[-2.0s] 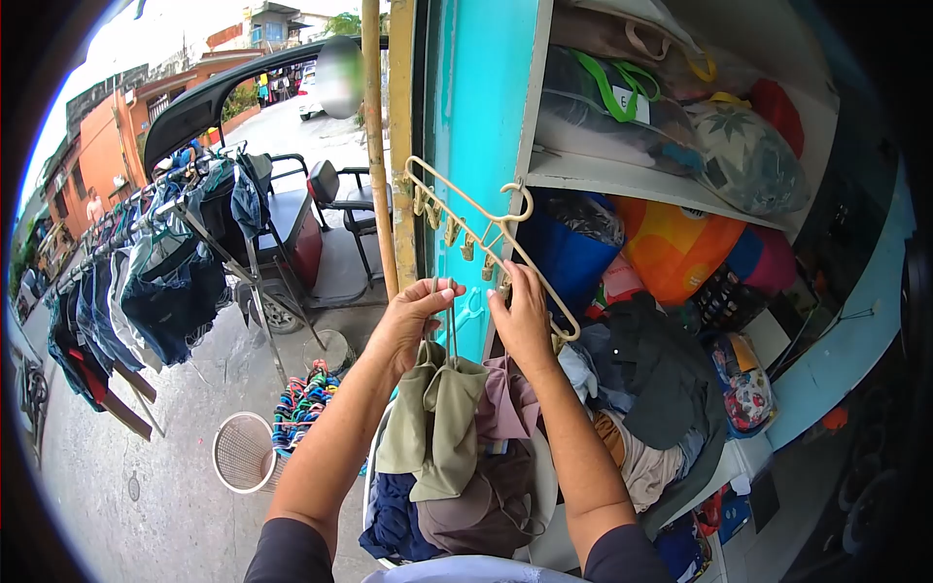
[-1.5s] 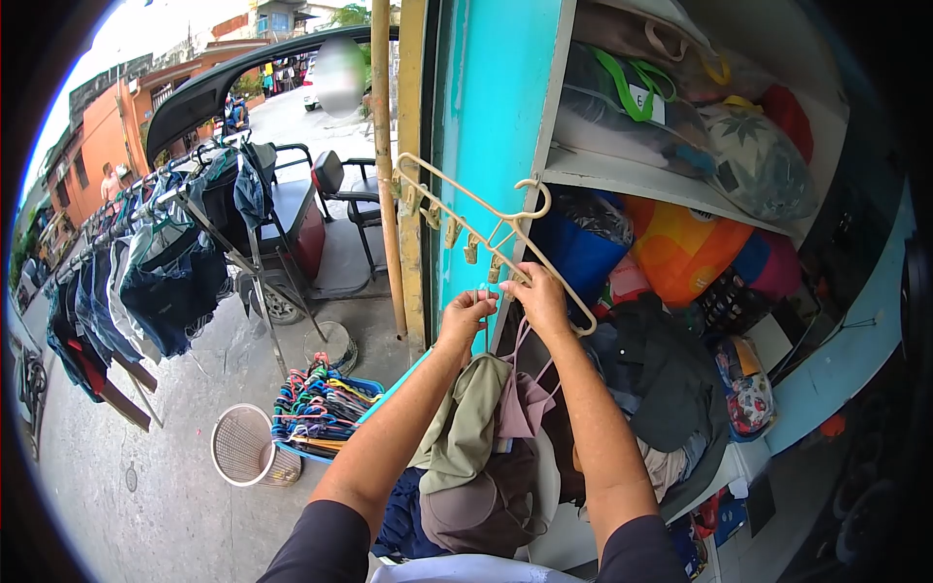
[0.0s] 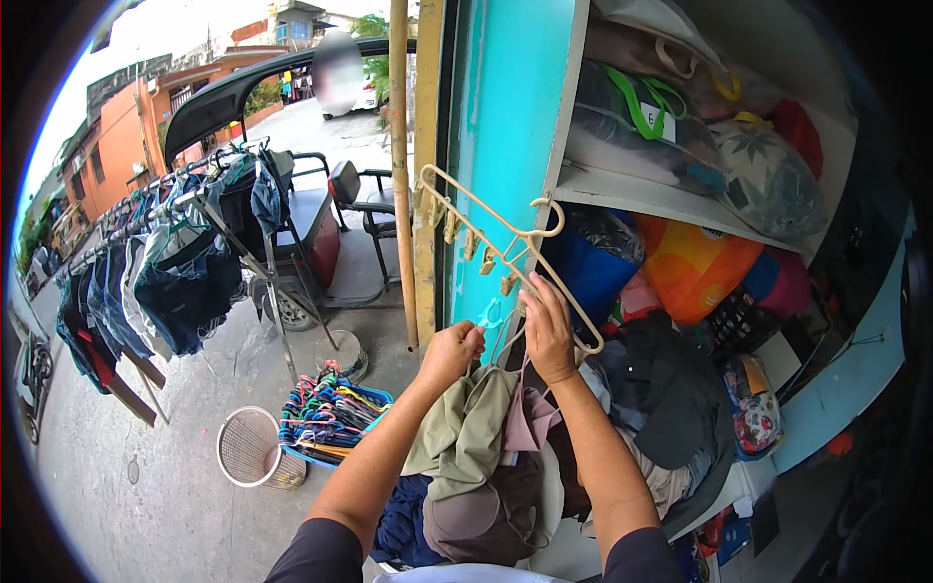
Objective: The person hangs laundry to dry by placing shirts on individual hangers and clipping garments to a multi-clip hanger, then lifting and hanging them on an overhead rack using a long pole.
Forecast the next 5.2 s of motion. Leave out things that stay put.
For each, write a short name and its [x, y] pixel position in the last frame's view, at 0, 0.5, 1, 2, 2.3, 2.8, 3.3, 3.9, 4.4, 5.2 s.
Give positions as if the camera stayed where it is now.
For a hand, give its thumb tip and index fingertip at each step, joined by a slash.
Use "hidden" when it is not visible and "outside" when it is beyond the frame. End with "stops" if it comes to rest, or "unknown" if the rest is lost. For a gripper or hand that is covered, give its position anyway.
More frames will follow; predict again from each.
beige multi-clip hanger: [507, 255] [506, 246] [476, 247] [507, 261] stops
olive green camisole: [464, 427] [450, 426] [448, 424] [431, 429] stops
taupe brown camisole: [481, 513] [481, 513] [481, 513] [481, 513] [471, 528] [443, 491] [426, 510] [431, 514] [337, 490] [385, 517]
left hand: [480, 328]/[481, 338] [444, 309]/[451, 315] [440, 297]/[448, 296] [404, 469]/[405, 466] [444, 528]/[437, 517] [389, 511]/[384, 457] [353, 555]/[341, 543] [406, 468]/[412, 461] [260, 463]/[261, 461] [292, 524]/[290, 524]
right hand: [529, 310]/[527, 288] [485, 256]/[493, 230] [468, 262]/[474, 241] [498, 493]/[516, 476] [495, 514]/[506, 512] [515, 422]/[523, 422] [507, 504]/[505, 499] [479, 562]/[469, 557] [520, 461]/[464, 421] [463, 396]/[455, 390]

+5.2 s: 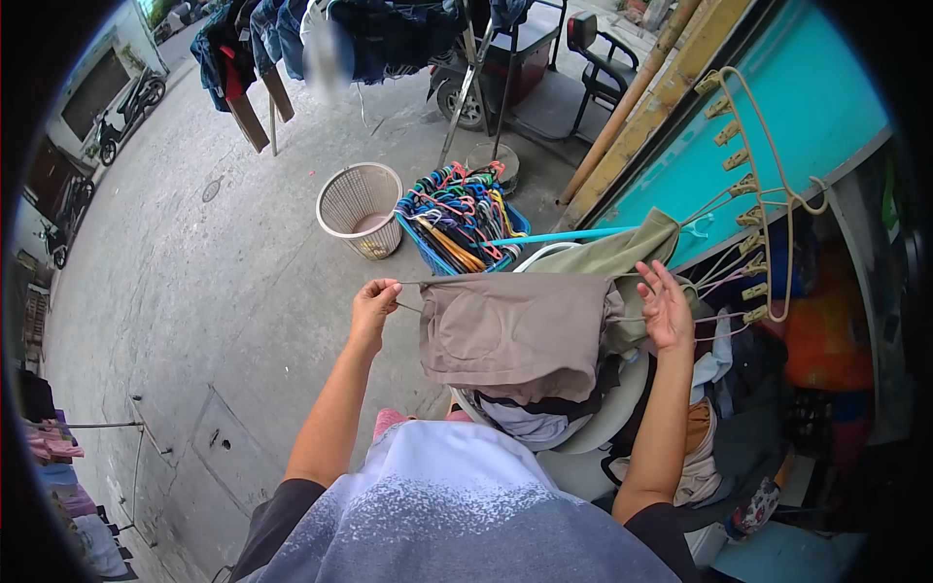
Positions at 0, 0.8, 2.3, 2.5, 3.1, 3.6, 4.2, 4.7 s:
taupe brown camisole: [513, 332] [535, 330] [500, 307] [486, 311] [458, 291] [168, 100] [326, 418] [321, 248]
left hand: [400, 286]/[396, 286] [513, 368]/[530, 335] [472, 264]/[478, 252] [447, 279]/[439, 245] [303, 252]/[299, 185] unknown
right hand: [666, 271]/[654, 261] [609, 335]/[604, 325] [489, 347]/[476, 324] [512, 299]/[503, 286] [468, 273]/[457, 265] outside [379, 287]/[375, 292] [417, 162]/[405, 167]

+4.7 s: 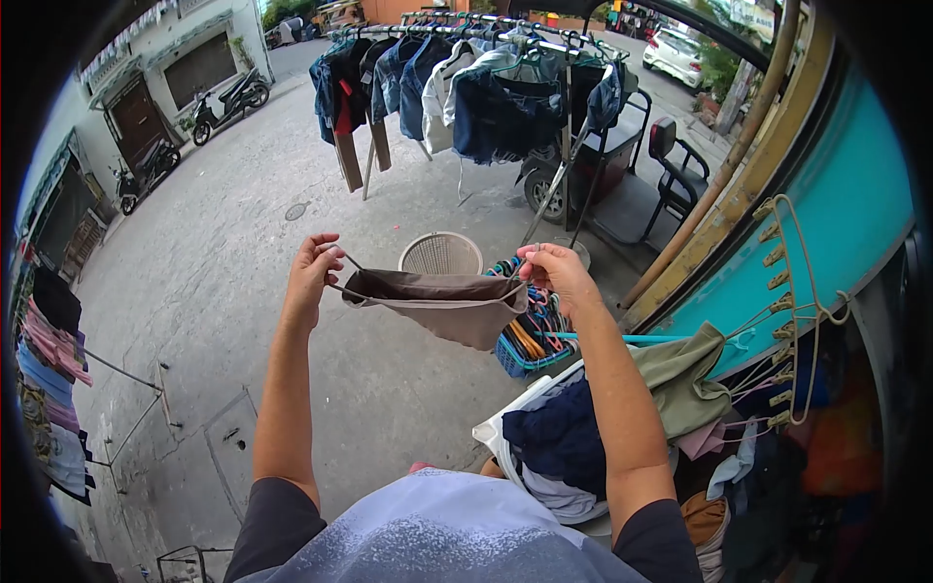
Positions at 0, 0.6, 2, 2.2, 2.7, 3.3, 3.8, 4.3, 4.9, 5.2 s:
taupe brown camisole: [437, 303] [622, 314] [660, 343] [663, 343] [665, 329] [660, 334] [666, 337] [679, 313] stops
left hand: [336, 250]/[337, 239] [715, 184]/[713, 181] [758, 286]/[766, 304] [766, 286]/[771, 305] [726, 258]/[741, 247] [740, 240]/[750, 257] [754, 250]/[758, 265] [472, 305]/[473, 302] [330, 486]/[334, 487] [334, 480]/[338, 478]
right hand: [531, 254]/[521, 256] [696, 204]/[705, 193] [774, 288]/[780, 279] [774, 291]/[779, 278] [774, 256]/[770, 244] [766, 242]/[764, 232] [763, 255]/[761, 244] [831, 338]/[836, 341] [798, 371]/[801, 362] [657, 434]/[667, 426]

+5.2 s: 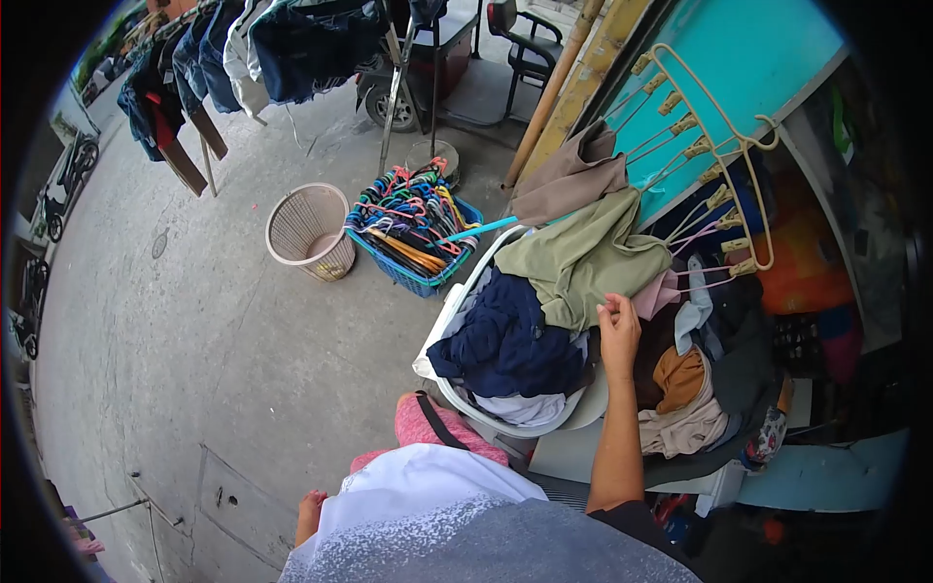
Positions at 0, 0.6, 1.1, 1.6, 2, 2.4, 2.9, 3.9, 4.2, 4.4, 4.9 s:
olive green camisole: [586, 262] [586, 262] [575, 159] [596, 181] stops
pink camisole: [656, 294] [621, 266] [567, 204] [594, 215] stops
navy blue shirt: [507, 343] [507, 343] [507, 343] [507, 343] [513, 339] [543, 323] [658, 232] [500, 348] [503, 356] [487, 359] [325, 245]
left hand: [315, 492]/[318, 487] [344, 327]/[346, 322] [335, 283]/[339, 280] [350, 230]/[355, 229] [507, 271]/[539, 254] [580, 245]/[592, 247] [729, 34]/[721, 36] [452, 274]/[463, 271] [460, 295]/[463, 295] [463, 287]/[464, 281] [281, 217]/[289, 207]
right hand: [600, 311]/[608, 298] [609, 248]/[613, 249] [604, 186]/[613, 191] [569, 330]/[578, 332] [570, 328]/[575, 334] [598, 351]/[629, 333] unknown

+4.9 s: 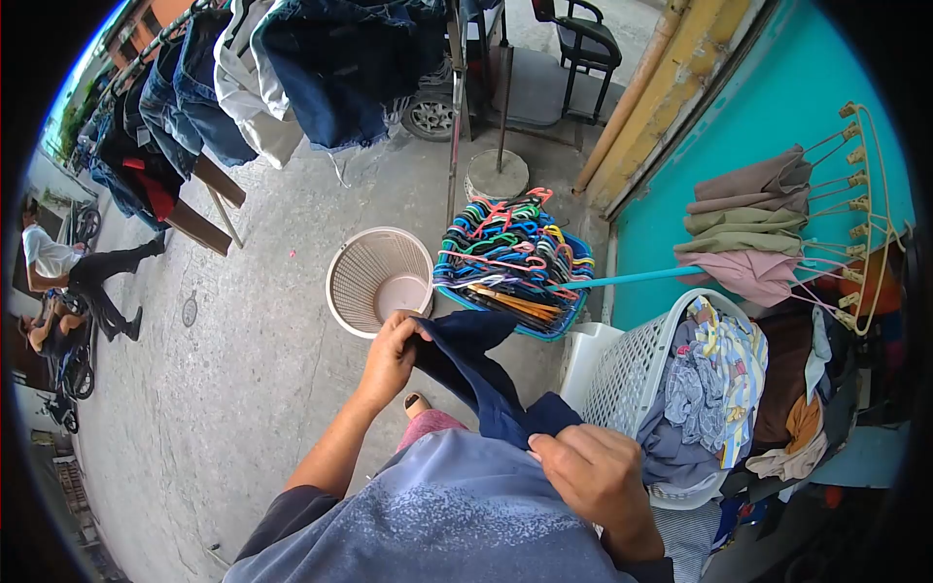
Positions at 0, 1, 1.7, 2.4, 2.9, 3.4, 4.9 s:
navy blue shirt: [488, 376] [366, 286] [409, 250] [333, 257] [422, 283] [450, 291] [518, 281]
pink plastic hanger: hidden [496, 251] [513, 183] [438, 288] [524, 261] [537, 245] [488, 223]
left hand: [410, 350]/[423, 336] [327, 336]/[338, 310] [355, 286]/[366, 242] [413, 317]/[427, 280] [399, 259]/[403, 240] [393, 246]/[398, 224] [418, 233]/[415, 222]
right hand: [541, 456]/[543, 444] [533, 265]/[545, 250] [563, 202]/[565, 198] [438, 275]/[445, 265] [584, 348]/[600, 330] [555, 289]/[559, 284] [594, 263]/[605, 257]

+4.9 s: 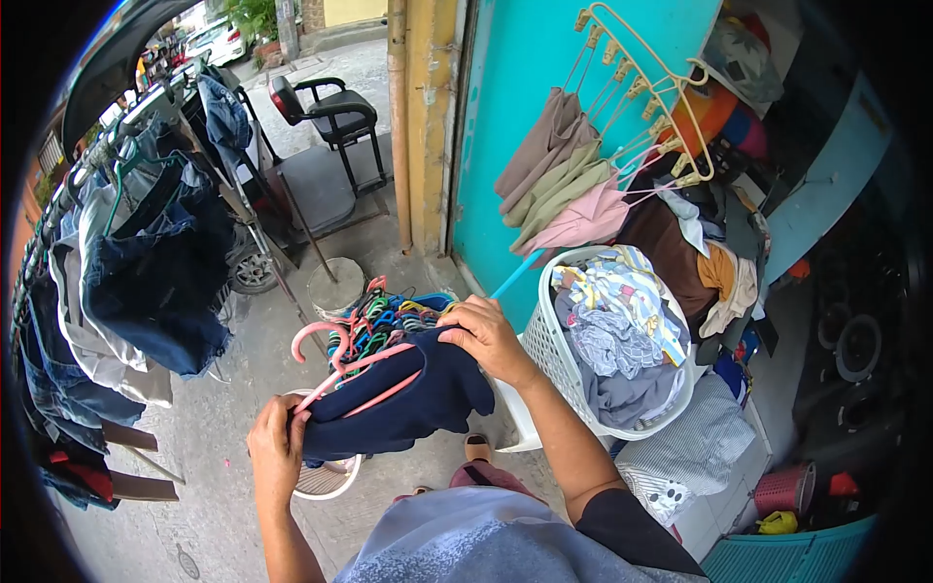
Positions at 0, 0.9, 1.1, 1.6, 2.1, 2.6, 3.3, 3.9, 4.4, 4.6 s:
beige multi-clip hanger: [652, 90] [652, 90] [652, 90] [652, 90] [652, 90] [652, 90] [652, 90] [671, 100] [715, 44] [771, 52]
olive green camisole: [557, 192] [557, 192] [557, 192] [557, 192] [557, 192] [557, 192] [557, 192] [603, 163] [652, 134] [706, 133]
taupe brown camisole: [545, 149] [545, 149] [545, 149] [545, 149] [545, 149] [545, 149] [545, 149] [572, 178] [572, 135] [539, 131]
pink camisole: [580, 219] [580, 219] [580, 219] [580, 219] [580, 219] [580, 219] [580, 219] [608, 219] [641, 192] [682, 217]
navy blue shirt: [397, 401] [362, 313] [329, 324] [293, 340] [324, 306] [346, 306] [359, 301] [383, 279] [379, 276] [358, 297]
pink plastic hanger: [347, 372] [263, 337] [226, 334] [213, 330] [243, 293] [259, 287] [286, 281] [307, 264] [314, 249] [309, 251]
long turquoise pole: [518, 273] [506, 276] [503, 269] [507, 277] [539, 274] [551, 266] [528, 262] [549, 232] stops
left hand: [307, 414]/[298, 407] [222, 360]/[216, 358] [191, 363]/[185, 358] [174, 363]/[164, 360] [199, 326]/[191, 320] [214, 317]/[207, 311] [241, 308]/[234, 303] [260, 298]/[254, 290] [267, 281]/[261, 276] [255, 286]/[250, 277]
right hand: [442, 338]/[447, 327] [531, 244]/[531, 251] [546, 221]/[547, 229] [552, 235]/[554, 241] [593, 234]/[600, 239] [622, 222]/[620, 225] [591, 239]/[611, 240] [701, 89]/[697, 98] [746, 27]/[740, 28] unknown

